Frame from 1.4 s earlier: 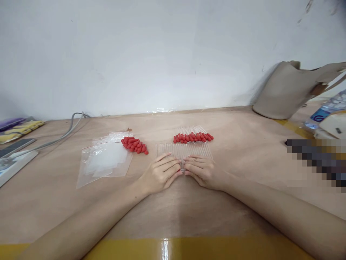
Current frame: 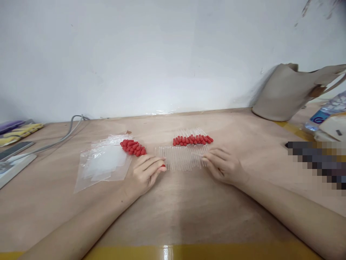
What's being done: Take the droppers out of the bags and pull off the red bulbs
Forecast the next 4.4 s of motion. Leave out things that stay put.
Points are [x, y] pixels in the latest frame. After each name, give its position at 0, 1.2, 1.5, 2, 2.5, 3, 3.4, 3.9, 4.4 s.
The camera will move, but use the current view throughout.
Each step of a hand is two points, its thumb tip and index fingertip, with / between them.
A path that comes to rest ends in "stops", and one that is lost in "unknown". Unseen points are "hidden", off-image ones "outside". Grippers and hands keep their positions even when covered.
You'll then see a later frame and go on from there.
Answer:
glass dropper with red bulb: [172, 165] [126, 140] hidden hidden hidden hidden hidden hidden hidden
glass dropper with red bulb: hidden [175, 138] [175, 138] [174, 137] [172, 145] [182, 168] [183, 168] [183, 172] [183, 175]
left hand: [164, 168]/[167, 165] [131, 137]/[129, 138] [149, 141]/[148, 143] [176, 143]/[171, 145] [161, 154]/[161, 152] [169, 172]/[171, 170] [177, 173]/[182, 161] [180, 175]/[184, 169] [180, 177]/[183, 175]
right hand: [205, 161]/[201, 159] [214, 150]/[210, 148] [214, 147]/[211, 148] [214, 142]/[212, 145] [207, 150]/[206, 138] [190, 172]/[185, 162] [190, 168]/[184, 166] [187, 174]/[180, 170] [188, 178]/[185, 176]

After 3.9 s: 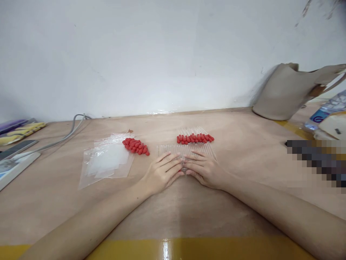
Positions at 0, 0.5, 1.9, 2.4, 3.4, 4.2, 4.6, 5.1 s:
glass dropper with red bulb: [184, 169] [185, 173] [136, 152] stops
glass dropper with red bulb: hidden hidden hidden hidden [178, 136] [177, 134] [176, 140] [185, 168]
left hand: [182, 172]/[185, 167] [181, 175]/[185, 172] [137, 160]/[134, 159] [155, 159]/[150, 160] [177, 167]/[178, 155] [178, 133]/[176, 138] [168, 144]/[166, 149] [173, 171]/[174, 169]
right hand: [188, 172]/[182, 167] [189, 176]/[186, 173] [206, 152]/[202, 151] [197, 159]/[196, 156] [203, 150]/[202, 146] [208, 144]/[208, 148] [206, 148]/[205, 140] [194, 169]/[187, 163]

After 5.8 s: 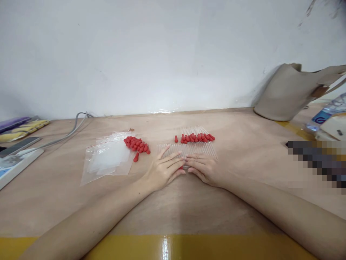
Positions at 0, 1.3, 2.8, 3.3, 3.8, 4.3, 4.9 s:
glass dropper with red bulb: [185, 167] [136, 149] stops
glass dropper with red bulb: [176, 134] [176, 134] [176, 134] [176, 133] [183, 161] [186, 166] [186, 172]
left hand: [184, 171]/[186, 163] [136, 151]/[136, 153] [181, 149]/[181, 145] [177, 136]/[172, 142] [172, 166]/[170, 165] [181, 172]/[181, 162] [183, 174]/[185, 173]
right hand: [190, 170]/[183, 163] [202, 155]/[199, 151] [191, 164]/[193, 155] [204, 148]/[202, 147] [195, 166]/[190, 149] [192, 167]/[186, 163] [190, 175]/[187, 173]

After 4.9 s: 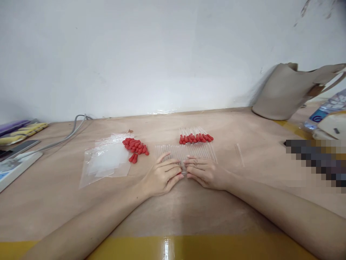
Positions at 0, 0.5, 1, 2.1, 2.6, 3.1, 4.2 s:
glass dropper with red bulb: [184, 173] [184, 176] [179, 168] [174, 172] [183, 174] [185, 173] [185, 178]
clear glass tube: [241, 155] [241, 155] [249, 154] [185, 153] stops
left hand: [181, 175]/[183, 174] [178, 176]/[182, 177] [172, 170]/[177, 171] [171, 174]/[169, 175] [180, 177]/[180, 174] [184, 175]/[186, 170] [180, 178]/[183, 180]
right hand: [189, 176]/[186, 174] [191, 178]/[188, 175] [240, 149]/[248, 153] [182, 148]/[185, 147] [189, 182]/[185, 173] [188, 176]/[183, 167] [191, 179]/[189, 176]

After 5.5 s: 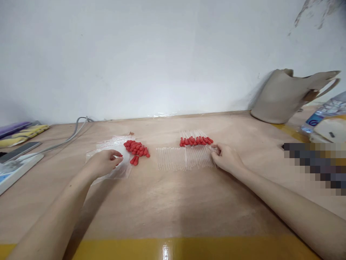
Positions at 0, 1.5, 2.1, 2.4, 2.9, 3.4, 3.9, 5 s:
glass dropper with red bulb: [121, 155] [133, 158] stops
glass dropper with red bulb: [181, 137] [177, 134] [176, 129] [167, 147] [163, 146] [162, 146] [184, 168] [187, 178]
left hand: [123, 157]/[121, 157] [186, 138]/[180, 143] [175, 133]/[174, 139] [165, 157]/[162, 161] [160, 157]/[160, 152] [159, 155]/[159, 149] [175, 172]/[179, 167] [184, 180]/[187, 177]
right hand: [215, 153]/[211, 148] [213, 147]/[214, 146] [216, 152]/[215, 145] [222, 152]/[218, 140] [185, 150]/[180, 139] [179, 146]/[177, 138] [197, 176]/[192, 163] [191, 180]/[193, 182]

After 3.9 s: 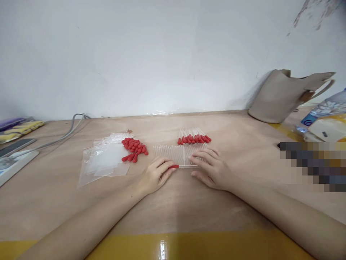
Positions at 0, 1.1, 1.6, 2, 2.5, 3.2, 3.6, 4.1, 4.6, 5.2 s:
glass dropper with red bulb: [182, 166] [185, 176] [185, 178] [184, 181] [116, 142] hidden hidden hidden hidden hidden
glass dropper with red bulb: [180, 136] [180, 136] [180, 136] [180, 136] [180, 136] [180, 136] [180, 136] [179, 134] [173, 137] [184, 169]
left hand: [173, 170]/[177, 165] [182, 178]/[185, 175] [180, 179]/[182, 179] [179, 184]/[181, 182] [111, 145]/[114, 143] unknown
right hand: [195, 174]/[190, 161] [189, 178]/[190, 179] [190, 181]/[189, 178] [194, 182]/[190, 180] [204, 151]/[199, 147] [202, 151]/[198, 148] [195, 155]/[196, 149] [206, 150]/[204, 150] [205, 152]/[204, 142] [190, 170]/[186, 166]

